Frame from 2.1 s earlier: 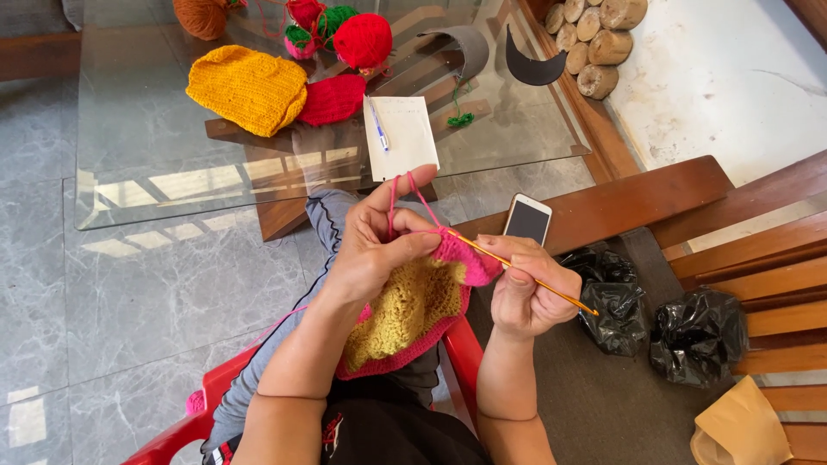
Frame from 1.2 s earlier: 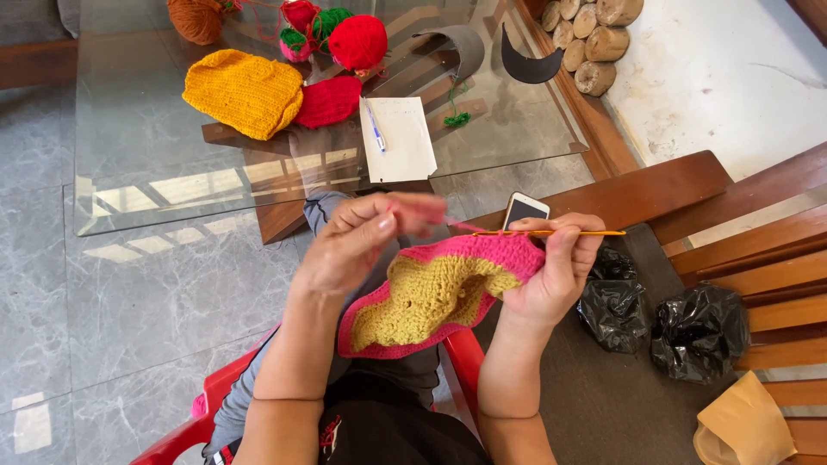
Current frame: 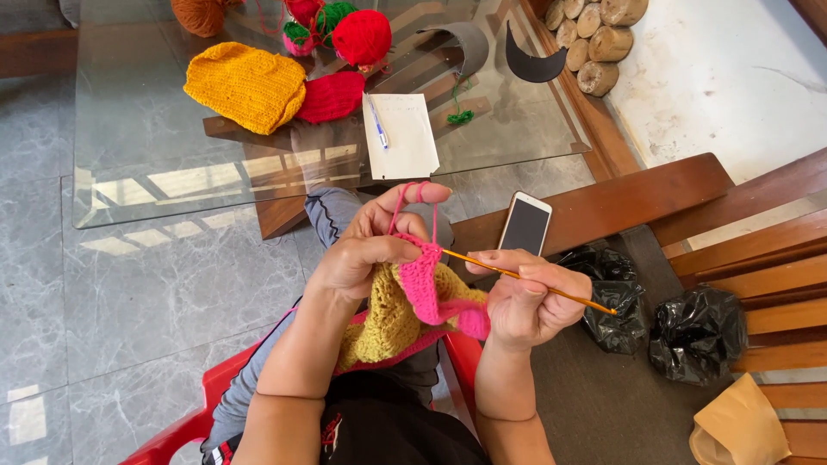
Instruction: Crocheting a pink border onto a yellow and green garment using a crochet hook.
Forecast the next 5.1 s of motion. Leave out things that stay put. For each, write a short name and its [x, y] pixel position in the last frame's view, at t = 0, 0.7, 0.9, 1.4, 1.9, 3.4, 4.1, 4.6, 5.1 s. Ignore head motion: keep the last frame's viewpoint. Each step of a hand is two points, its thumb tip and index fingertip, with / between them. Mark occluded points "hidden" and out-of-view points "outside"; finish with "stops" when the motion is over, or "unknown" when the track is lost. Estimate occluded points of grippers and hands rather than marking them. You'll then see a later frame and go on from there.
gold crochet hook: [523, 278] [515, 282] [500, 292] [525, 247] [528, 262] [516, 225] [526, 233] [524, 234] [502, 232]
left hand: [420, 254]/[440, 188] [427, 259]/[448, 194] [409, 253]/[433, 190] [462, 256]/[442, 170] [441, 264]/[445, 180] [452, 241]/[430, 165] [451, 242]/[430, 167] [458, 253]/[440, 171] [460, 245]/[434, 171]
right hand: [539, 288]/[524, 275] [520, 296]/[511, 281] [504, 308]/[496, 292] [542, 249]/[529, 245] [545, 268]/[533, 258] [536, 221]/[539, 204] [542, 233]/[549, 215] [548, 222]/[551, 211] [524, 236]/[524, 227]

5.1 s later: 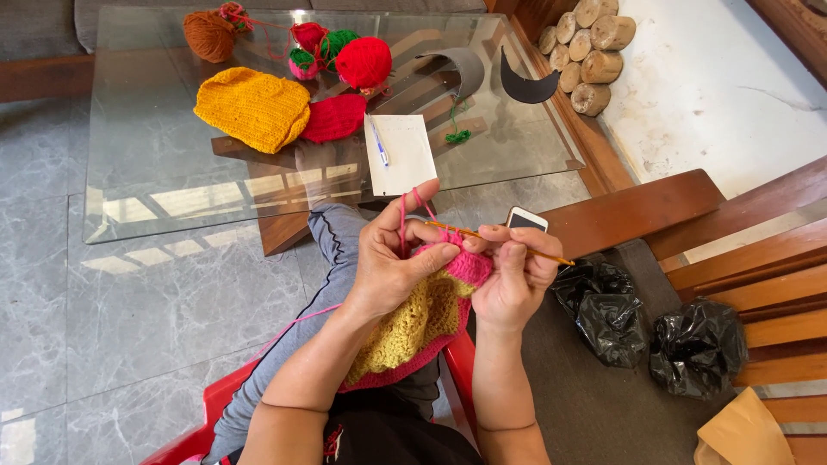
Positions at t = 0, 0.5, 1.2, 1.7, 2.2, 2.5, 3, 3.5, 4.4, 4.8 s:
gold crochet hook: [499, 242] [513, 235] [520, 241] [520, 246] [516, 244] [516, 243] [498, 235] [485, 241] [468, 254] [473, 238]
left hand: [458, 253]/[433, 184] [454, 258]/[441, 189] [457, 262]/[449, 196] [442, 258]/[442, 198] [449, 260]/[446, 202] [448, 257]/[443, 203] [462, 266]/[450, 204] [461, 262]/[443, 192] [456, 248]/[427, 181] [447, 241]/[423, 181]
right hand: [520, 245]/[520, 236] [542, 231]/[540, 217] [544, 236]/[547, 220] [545, 242]/[547, 229] [543, 237]/[544, 227] [543, 236]/[543, 227] [521, 228]/[520, 220] [504, 242]/[489, 233] [458, 259]/[457, 255] [494, 248]/[482, 238]

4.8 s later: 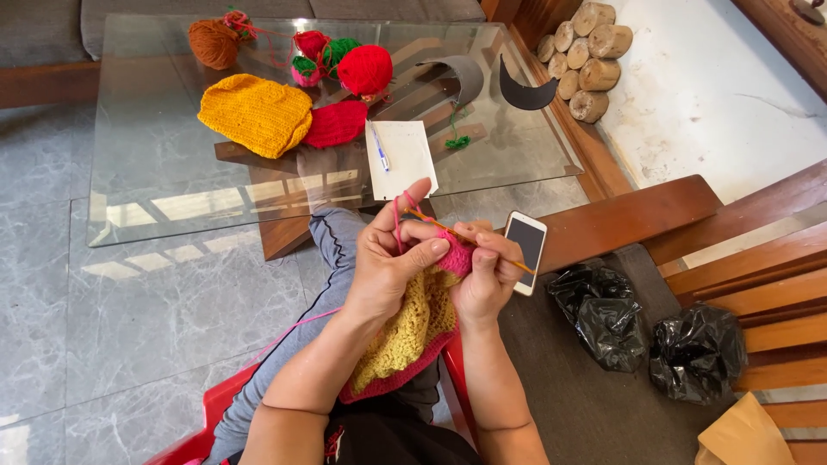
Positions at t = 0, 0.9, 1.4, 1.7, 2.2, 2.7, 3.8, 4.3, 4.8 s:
gold crochet hook: [470, 242] [502, 278] [490, 252] [487, 233] [500, 226] [499, 249] [452, 268] [501, 284] [497, 258]
left hand: [445, 244]/[422, 185] [419, 252]/[423, 208] [447, 262]/[441, 215] [439, 256]/[444, 217] [445, 286]/[429, 176] [455, 271]/[450, 200] [439, 247]/[418, 182] [427, 252]/[424, 213] [448, 273]/[448, 231]
right hand: [491, 251]/[480, 241] [508, 290]/[501, 279] [517, 256]/[499, 246] [513, 232]/[493, 228] [531, 223]/[511, 223] [514, 267]/[504, 250] [437, 273]/[444, 260] [505, 291]/[492, 277] [507, 263]/[490, 251]

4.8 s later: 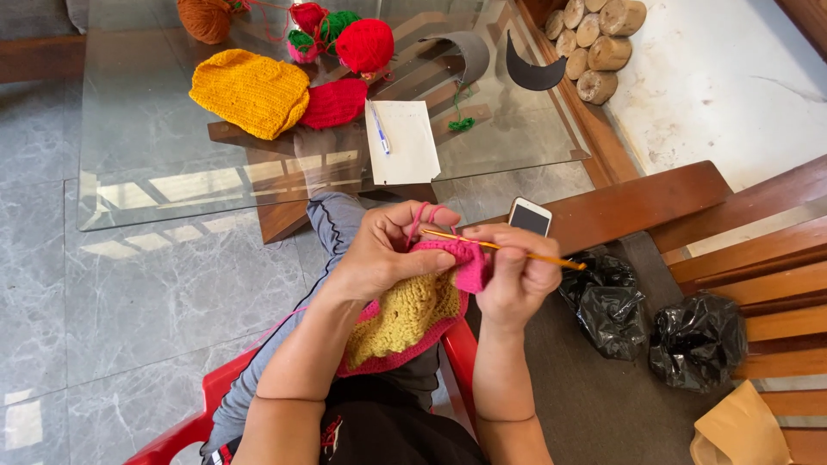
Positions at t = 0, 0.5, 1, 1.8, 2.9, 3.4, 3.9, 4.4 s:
yellow crochet piece with pink border: [411, 307] [427, 294] [410, 312] stops
gold crochet hook: [504, 249] [532, 231] [459, 243] [495, 252] [504, 252] [531, 271] [530, 268] [526, 264]
left hand: [452, 263]/[452, 219] [417, 248]/[447, 193] [454, 255]/[413, 161] [451, 259]/[441, 186] [447, 245]/[402, 149] [447, 264]/[436, 164] [429, 256]/[438, 186] [424, 255]/[441, 192]
right hand: [515, 254]/[497, 241] [560, 229]/[551, 233] [447, 259]/[457, 252] [508, 255]/[496, 249] [518, 263]/[509, 249] [543, 277]/[531, 264] [549, 274]/[533, 262] [551, 270]/[535, 262]

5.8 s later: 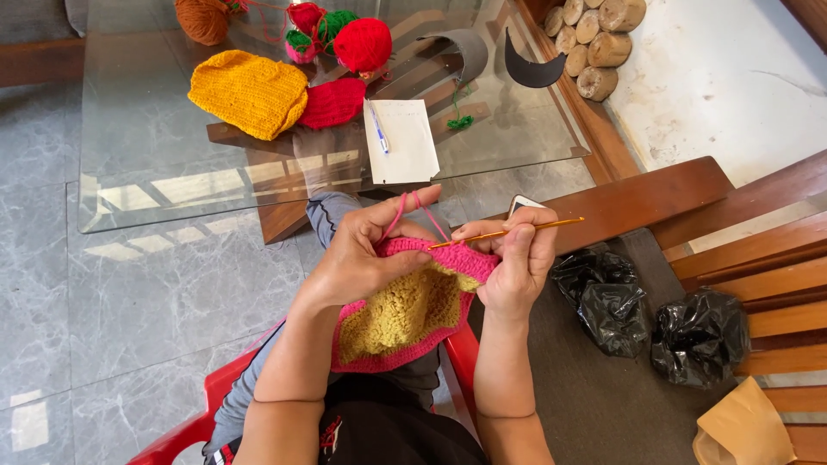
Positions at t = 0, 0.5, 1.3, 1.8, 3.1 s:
gold crochet hook: [507, 232] [512, 237] [488, 267] [487, 241] [461, 241]
left hand: [433, 263]/[436, 190] [430, 260]/[435, 195] [435, 242]/[428, 181] [442, 253]/[435, 218] [431, 252]/[382, 148]
right hand: [534, 227]/[519, 224] [536, 233]/[519, 235] [487, 280]/[478, 261] [509, 241]/[495, 237] [466, 248]/[465, 244]

